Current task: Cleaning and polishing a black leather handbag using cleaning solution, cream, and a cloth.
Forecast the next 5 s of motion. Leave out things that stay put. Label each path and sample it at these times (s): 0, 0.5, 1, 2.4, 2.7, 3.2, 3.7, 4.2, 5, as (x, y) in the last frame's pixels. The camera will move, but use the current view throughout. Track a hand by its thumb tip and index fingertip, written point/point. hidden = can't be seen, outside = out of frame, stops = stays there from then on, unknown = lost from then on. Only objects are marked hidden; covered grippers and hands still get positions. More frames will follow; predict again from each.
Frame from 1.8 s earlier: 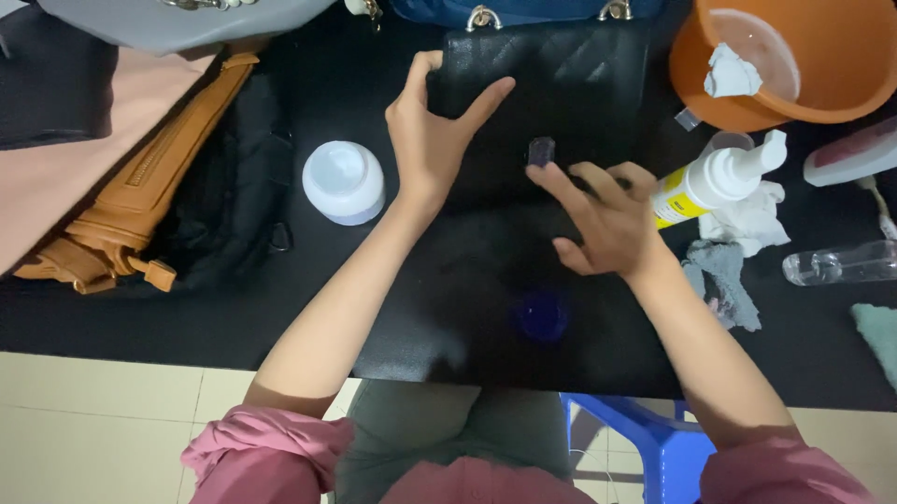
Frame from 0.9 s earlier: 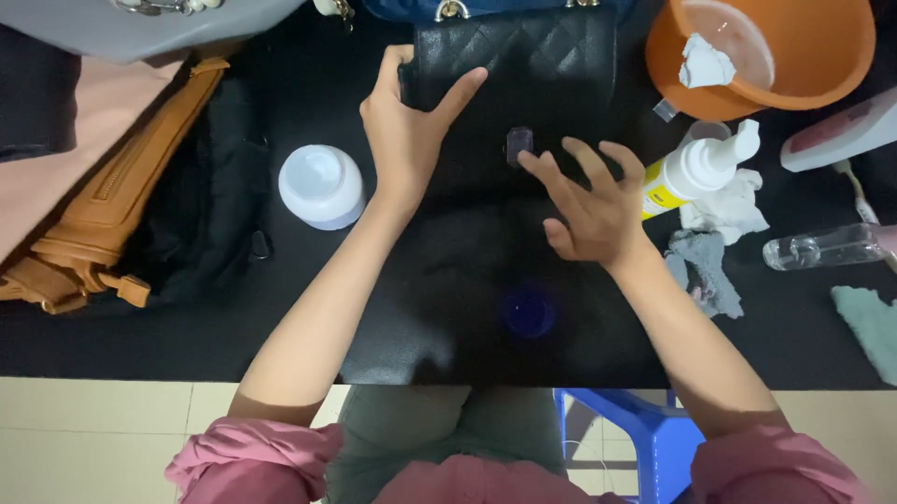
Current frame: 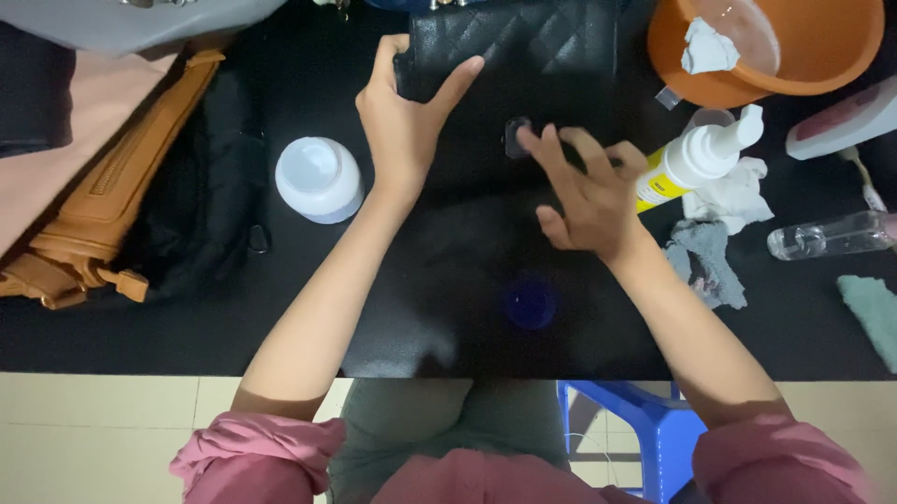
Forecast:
right hand: (544, 213)/(529, 137) (532, 207)/(529, 136) (529, 210)/(531, 142) (531, 209)/(519, 138) (542, 208)/(523, 144) (543, 201)/(526, 132) (526, 203)/(519, 128) (526, 211)/(518, 147) (538, 225)/(514, 163)

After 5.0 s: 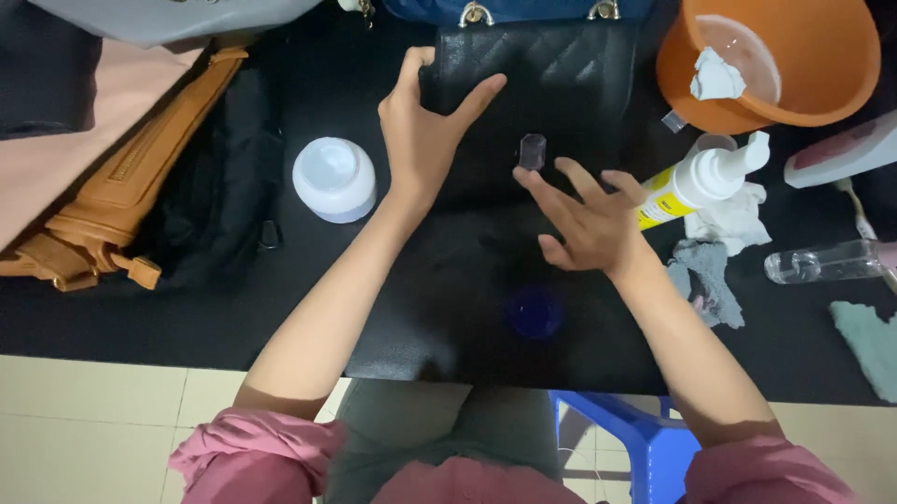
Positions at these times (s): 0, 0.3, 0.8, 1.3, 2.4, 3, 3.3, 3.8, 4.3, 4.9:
right hand: (548, 237)/(527, 175) (557, 237)/(536, 175) (561, 235)/(537, 168) (556, 222)/(543, 154) (542, 227)/(522, 170) (551, 219)/(538, 159) (548, 229)/(537, 165) (541, 229)/(538, 159) (539, 238)/(533, 163) (538, 233)/(530, 162)

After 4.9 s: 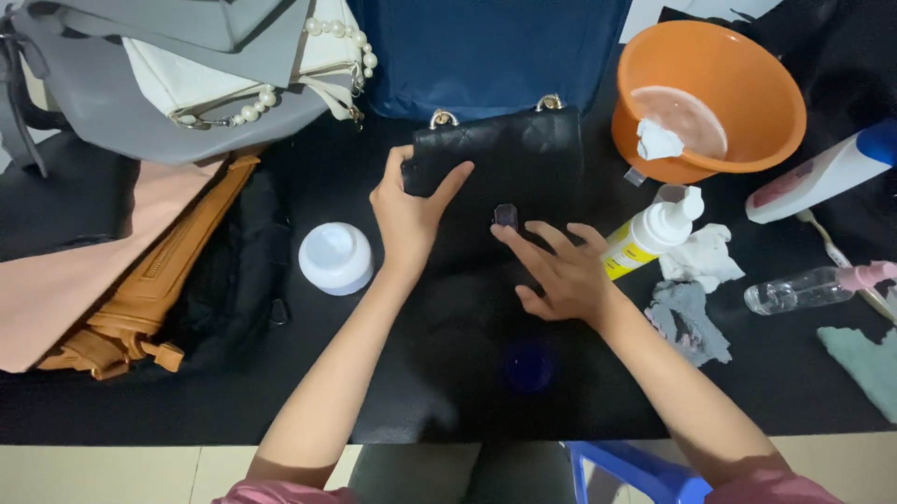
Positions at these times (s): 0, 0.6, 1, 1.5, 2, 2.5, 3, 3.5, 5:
right hand: (516, 290)/(501, 228) (524, 291)/(502, 237) (526, 288)/(507, 230) (524, 290)/(503, 231) (520, 289)/(501, 231) (524, 284)/(508, 229) (523, 278)/(509, 221) (518, 278)/(505, 221) (525, 272)/(514, 211)

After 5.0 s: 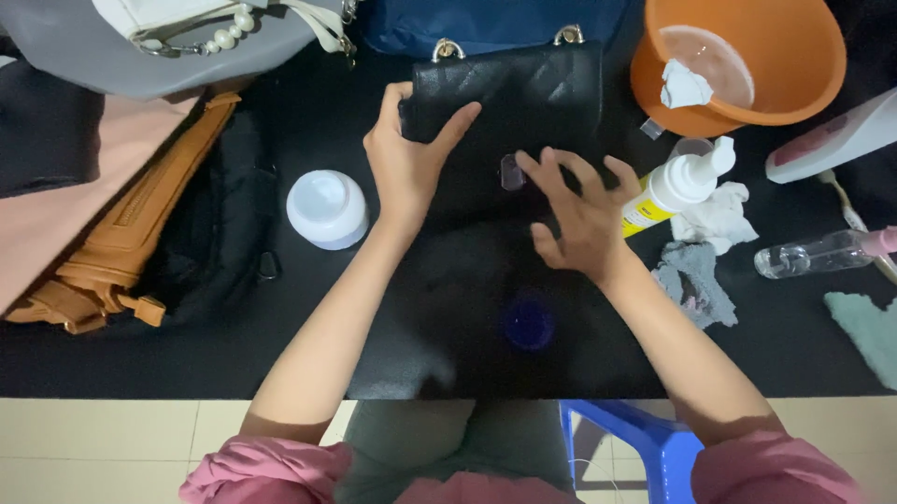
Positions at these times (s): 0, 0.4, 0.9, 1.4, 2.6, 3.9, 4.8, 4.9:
right hand: (531, 226)/(521, 159) (520, 236)/(504, 173) (529, 230)/(511, 168) (543, 228)/(522, 170) (543, 232)/(520, 171) (527, 231)/(512, 163) (567, 229)/(556, 158) (568, 231)/(557, 162)

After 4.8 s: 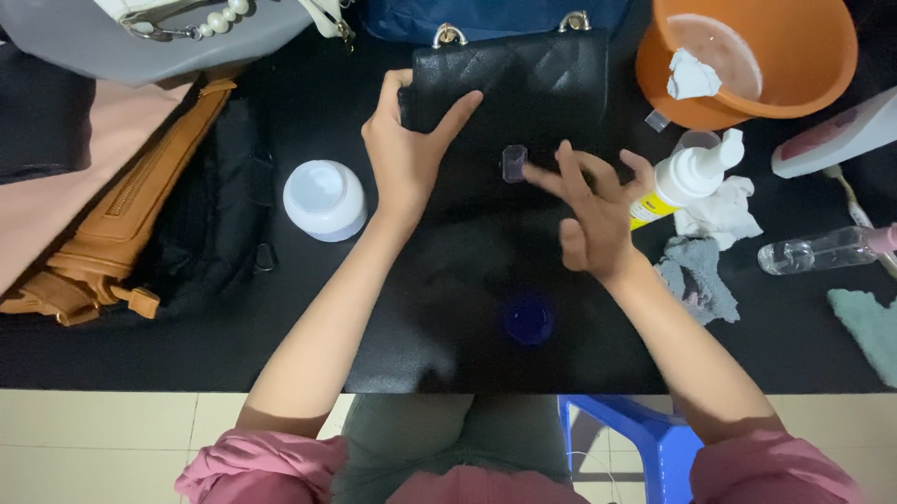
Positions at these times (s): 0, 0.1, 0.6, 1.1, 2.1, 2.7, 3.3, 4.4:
right hand: (571, 224)/(561, 152) (572, 226)/(562, 156) (544, 233)/(524, 172) (554, 234)/(541, 166) (552, 227)/(535, 160) (529, 225)/(528, 161) (525, 231)/(516, 165) (549, 233)/(525, 175)

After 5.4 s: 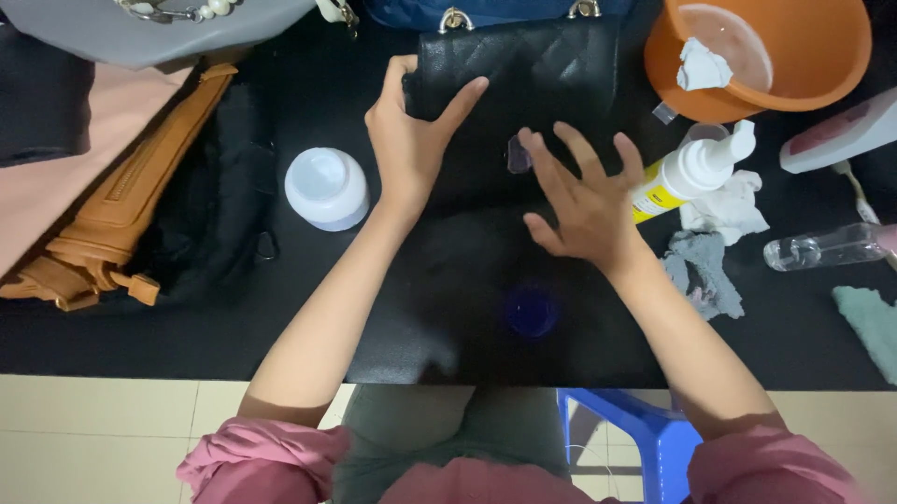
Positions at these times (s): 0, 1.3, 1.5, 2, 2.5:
right hand: (527, 218)/(527, 142) (531, 229)/(516, 162) (536, 220)/(528, 148) (550, 216)/(534, 148) (535, 213)/(517, 154)

